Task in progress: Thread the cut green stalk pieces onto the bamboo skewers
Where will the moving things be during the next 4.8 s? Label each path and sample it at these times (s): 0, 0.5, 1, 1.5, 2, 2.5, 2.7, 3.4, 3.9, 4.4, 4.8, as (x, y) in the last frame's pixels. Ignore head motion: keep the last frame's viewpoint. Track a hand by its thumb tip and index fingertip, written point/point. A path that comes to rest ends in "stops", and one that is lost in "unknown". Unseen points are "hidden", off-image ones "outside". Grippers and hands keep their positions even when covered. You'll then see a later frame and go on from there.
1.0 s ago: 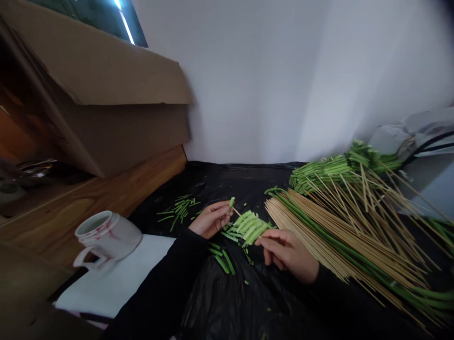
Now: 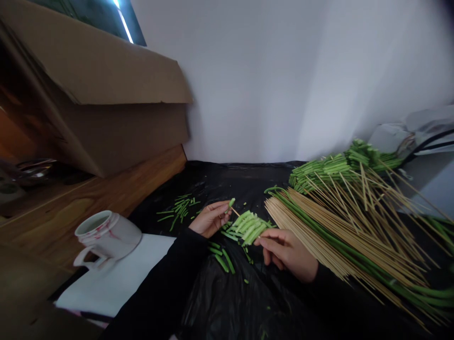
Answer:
bamboo skewer with green stalk pieces: (253, 231) (254, 233) (254, 233) (254, 234) (255, 231) (275, 209) (274, 210) (269, 212) (253, 230) stops
short green stalk piece: (231, 204) (232, 204) (234, 208) (235, 209) (240, 216) (264, 191) (263, 192) (258, 195) hidden hidden hidden
short green stalk piece: hidden hidden hidden hidden hidden hidden hidden (241, 220) (236, 207) (230, 203) (232, 205)
left hand: (229, 207)/(231, 203) (230, 208)/(231, 204) (232, 210)/(232, 206) (233, 213)/(234, 209) (241, 217)/(241, 214) (240, 213)/(243, 212) (249, 227)/(256, 222) (242, 224)/(240, 225) (234, 208)/(238, 207) (229, 205)/(232, 201) (231, 207)/(233, 202)
right hand: (258, 240)/(256, 248) (258, 240)/(257, 249) (257, 240)/(257, 249) (257, 241)/(258, 250) (257, 240)/(259, 249) (279, 215)/(274, 221) (277, 217)/(272, 223) (272, 220)/(269, 226) (260, 237)/(258, 245) stops

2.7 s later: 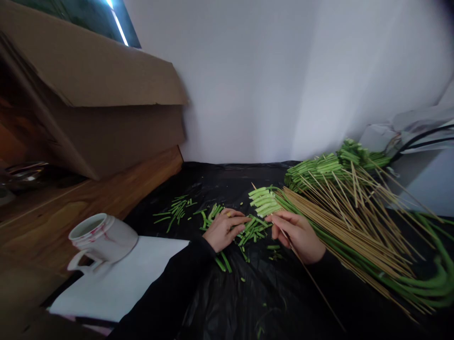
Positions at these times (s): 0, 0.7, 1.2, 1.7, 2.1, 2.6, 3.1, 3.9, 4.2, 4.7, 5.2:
bamboo skewer with green stalk pieces: (269, 209) (264, 211) (249, 229) stops
short green stalk piece: hidden (237, 220) (232, 207) (226, 204) (228, 205) (228, 205) (228, 206) (231, 205) (231, 207) (235, 211) (234, 210)
left hand: (245, 227)/(252, 221) (238, 224)/(236, 225) (231, 209)/(234, 207) (225, 205)/(228, 201) (227, 207)/(229, 202) (227, 207)/(229, 202) (227, 207)/(230, 202) (229, 209)/(229, 205) (230, 210)/(229, 208) (235, 214)/(233, 213) (239, 218)/(240, 217)
right hand: (271, 216)/(268, 221) (267, 219)/(264, 225) (256, 236)/(253, 244) stops

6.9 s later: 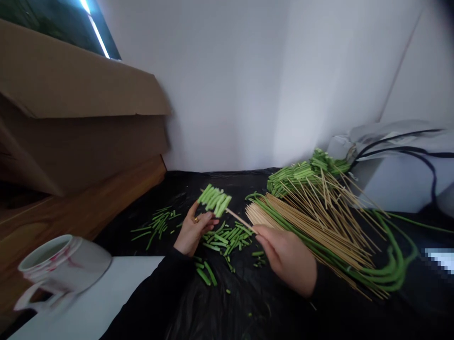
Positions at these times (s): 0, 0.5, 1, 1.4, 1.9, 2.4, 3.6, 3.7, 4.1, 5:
bamboo skewer with green stalk pieces: (221, 206) (343, 146) hidden hidden hidden hidden hidden hidden hidden hidden
long green stalk: hidden hidden hidden (299, 235) (310, 240) (313, 247) (306, 254) (311, 237) (314, 237) (313, 276)
left hand: (213, 214)/(201, 201) (213, 212)/(207, 202) (215, 213)/(213, 206) (221, 224)/(222, 221) (221, 226)/(225, 225) (219, 220)/(217, 209) (228, 238)/(229, 243) (230, 240)/(231, 247) (232, 240)/(233, 250) (239, 241)/(237, 245)
right hand: (260, 237)/(251, 237) (356, 172)/(351, 169) (353, 188)/(358, 190) (291, 197)/(290, 198) (273, 210)/(273, 209) (263, 211)/(260, 212) (239, 233)/(231, 229) (240, 230)/(233, 233) (243, 227)/(242, 234) (236, 236)/(238, 238)

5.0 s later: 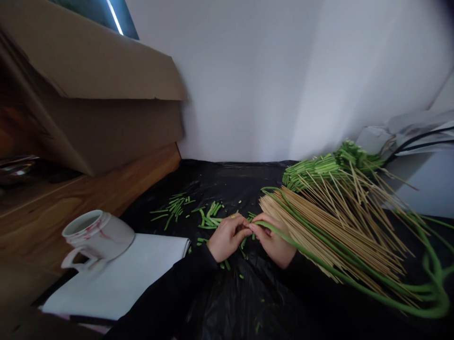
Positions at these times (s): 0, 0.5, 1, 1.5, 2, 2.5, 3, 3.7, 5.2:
long green stalk: (333, 271) (334, 255) (338, 252) (336, 258) (336, 262) (326, 249) (342, 228) (343, 209) (339, 208)
left hand: (253, 230)/(251, 233) (252, 228)/(252, 229) (252, 224)/(252, 225) (241, 211)/(241, 211) (250, 225)/(253, 221) (234, 211)/(234, 217) (251, 229)/(247, 232) (250, 225)/(248, 223) (256, 232)/(256, 236)
right hand: (251, 224)/(252, 226) (254, 218)/(257, 226) (259, 214)/(262, 225) (261, 213)/(260, 226) (253, 220)/(253, 235) (245, 236)/(246, 240) (262, 213)/(261, 213) (262, 215)/(261, 222) (260, 217)/(263, 225)

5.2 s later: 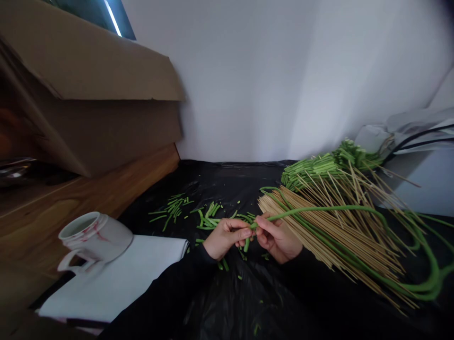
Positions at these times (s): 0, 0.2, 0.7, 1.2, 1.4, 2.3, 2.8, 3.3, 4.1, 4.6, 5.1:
long green stalk: (337, 208) (337, 212) (335, 229) (335, 229) (327, 225) (320, 212) (326, 215) (328, 217) (325, 215) (303, 200) (310, 203)
handful of snapped green stalk pieces: (247, 244) (247, 236) (238, 216) hidden hidden (241, 239) (243, 229) (229, 216) (227, 223) (228, 224) (232, 228)
left hand: (254, 233)/(255, 237) (251, 224)/(252, 229) (236, 210)/(240, 208) (245, 219)/(244, 227) (250, 232)/(246, 234) (250, 227)/(252, 233) (248, 220)/(249, 225) (231, 205)/(233, 207) (248, 228)/(246, 229) (249, 225)/(242, 234) (253, 236)/(253, 242)
right hand: (258, 217)/(261, 226) (257, 217)/(258, 224) (261, 216)/(262, 219) (256, 220)/(258, 224) (258, 218)/(259, 223) (259, 217)/(262, 223) (260, 216)/(258, 219) (259, 218)/(260, 219) (259, 218)/(259, 217) (252, 228)/(251, 236) (257, 219)/(258, 223)

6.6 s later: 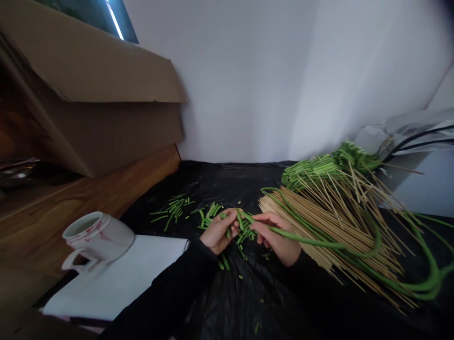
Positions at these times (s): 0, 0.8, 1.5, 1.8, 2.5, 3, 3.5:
long green stalk: (326, 244) (308, 203) (312, 217) (318, 226) (314, 235) (307, 225) (307, 220)
handful of snapped green stalk pieces: (228, 225) (231, 225) (235, 225) (235, 222) (235, 224) (227, 218) (225, 216)
left hand: (239, 211)/(238, 212) (252, 232)/(246, 234) (253, 231)/(250, 236) (251, 224)/(248, 229) (246, 219)/(244, 222) (237, 210)/(235, 213) (244, 216)/(239, 218)
right hand: (254, 223)/(253, 220) (261, 216)/(260, 220) (259, 218)/(261, 220) (258, 220)/(262, 222) (251, 227)/(253, 229) (254, 221)/(255, 220) (258, 216)/(258, 221)

